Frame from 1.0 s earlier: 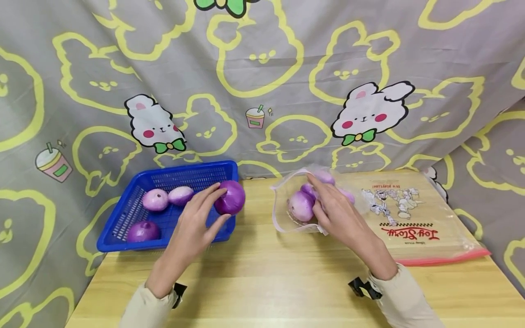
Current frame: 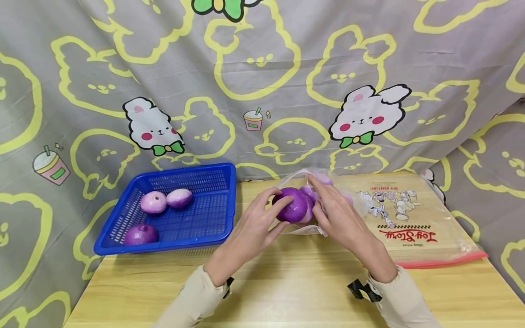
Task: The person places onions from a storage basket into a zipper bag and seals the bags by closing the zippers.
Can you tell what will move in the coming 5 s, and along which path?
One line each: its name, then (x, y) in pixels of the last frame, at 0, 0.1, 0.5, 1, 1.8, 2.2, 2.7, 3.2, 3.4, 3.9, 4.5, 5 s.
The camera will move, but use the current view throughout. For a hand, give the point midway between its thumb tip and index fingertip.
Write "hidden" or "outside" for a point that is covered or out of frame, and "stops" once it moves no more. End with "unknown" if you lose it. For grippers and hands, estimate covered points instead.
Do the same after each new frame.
dark purple onion: (291, 205) (296, 204) (303, 200) (304, 187) (308, 182) (307, 183) (299, 186) (287, 202) (279, 214) (287, 209) hidden hidden
clear bag with pink zipper, containing onions: (313, 200) (314, 200) (315, 201) (314, 200) (316, 202) (314, 203) (310, 198) (304, 213) (301, 220) (301, 208) (293, 221) (295, 221)
left hand: (292, 212) (296, 210) (297, 207) (307, 210) (284, 202) (282, 198) (273, 191) (248, 174) (240, 173) (271, 187) (299, 207) (299, 206)
right hand: (313, 189) (313, 189) (313, 190) (314, 188) (322, 185) (328, 182) (337, 214) (365, 181) (365, 174) (326, 186) (299, 211) (299, 211)

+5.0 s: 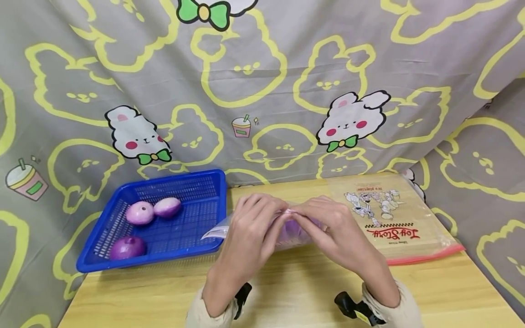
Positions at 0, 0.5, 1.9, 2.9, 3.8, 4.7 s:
clear bag with pink zipper, containing onions: (287, 228) (285, 225) (284, 217) (279, 210) (282, 209) (276, 210)
left hand: (291, 213) (288, 212) (280, 202) (261, 219) (234, 227) (233, 242)
right hand: (291, 218) (292, 215) (300, 199) (319, 213) (340, 214) (329, 225)

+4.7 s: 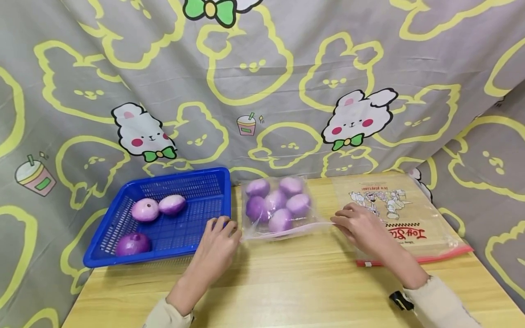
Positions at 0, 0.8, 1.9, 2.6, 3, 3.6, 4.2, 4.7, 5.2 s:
Toy Story bag with red zipper: (394, 217) (394, 217) (399, 220) (400, 220) (393, 214) (372, 231) (349, 244) (344, 242) (326, 243)
left hand: (238, 240) (257, 260) (291, 273) (285, 259) (288, 256) (285, 234) (307, 220) (300, 226) (275, 213)
right hand: (335, 224) (378, 251) (373, 263) (389, 226) (385, 207) (355, 205) (311, 225) (306, 229) (308, 222)

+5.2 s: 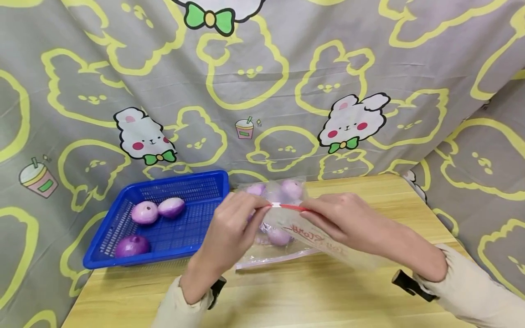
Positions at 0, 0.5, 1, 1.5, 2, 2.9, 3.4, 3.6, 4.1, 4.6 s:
dark purple onion: (257, 212) (257, 212) (257, 212) (257, 212) (257, 212) (257, 212) (257, 212) (257, 212) (265, 210) (271, 209)
clear bag with pink zipper, containing onions: (279, 220) (279, 220) (279, 220) (279, 220) (279, 220) (279, 220) (279, 220) (279, 220) (277, 219) (293, 217)
Toy Story bag with red zipper: (318, 233) (311, 242) (339, 262) (324, 238) (317, 234) (318, 209) (305, 208) (304, 209) (305, 212) (341, 198)
left hand: (271, 209) (269, 214) (295, 226) (267, 222) (258, 227) (287, 228) (269, 227) (272, 225) (275, 211) (286, 218)
right hand: (303, 219) (307, 229) (310, 245) (342, 205) (351, 205) (336, 197) (325, 195) (320, 197) (319, 195) (358, 184)

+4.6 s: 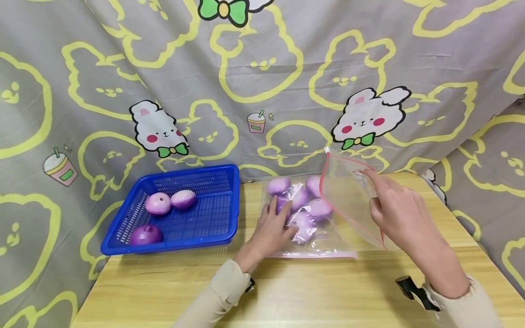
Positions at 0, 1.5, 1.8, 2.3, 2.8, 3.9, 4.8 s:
dark purple onion: (281, 205) hidden (373, 215) stops
clear bag with pink zipper, containing onions: (304, 214) hidden (393, 216) stops
Toy Story bag with red zipper: (354, 197) (291, 190) (290, 193) (285, 205) (289, 208) (286, 200) (284, 200)
right hand: (373, 183) (301, 190) (302, 193) (302, 200) (307, 194) (295, 187) (293, 190)

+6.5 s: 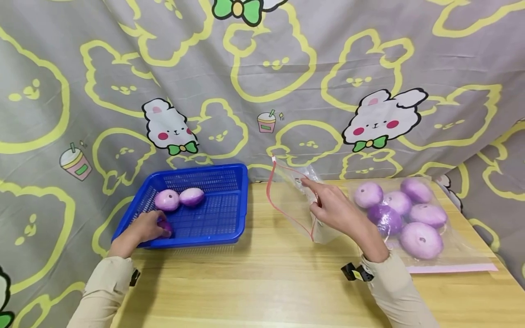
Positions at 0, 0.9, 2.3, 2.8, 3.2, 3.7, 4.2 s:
dark purple onion: (159, 228) (162, 225) (191, 197) (212, 195) (236, 194) (277, 199) (275, 204)
left hand: (165, 230) (167, 223) (195, 197) (217, 196) (242, 195) (282, 200) (282, 206)

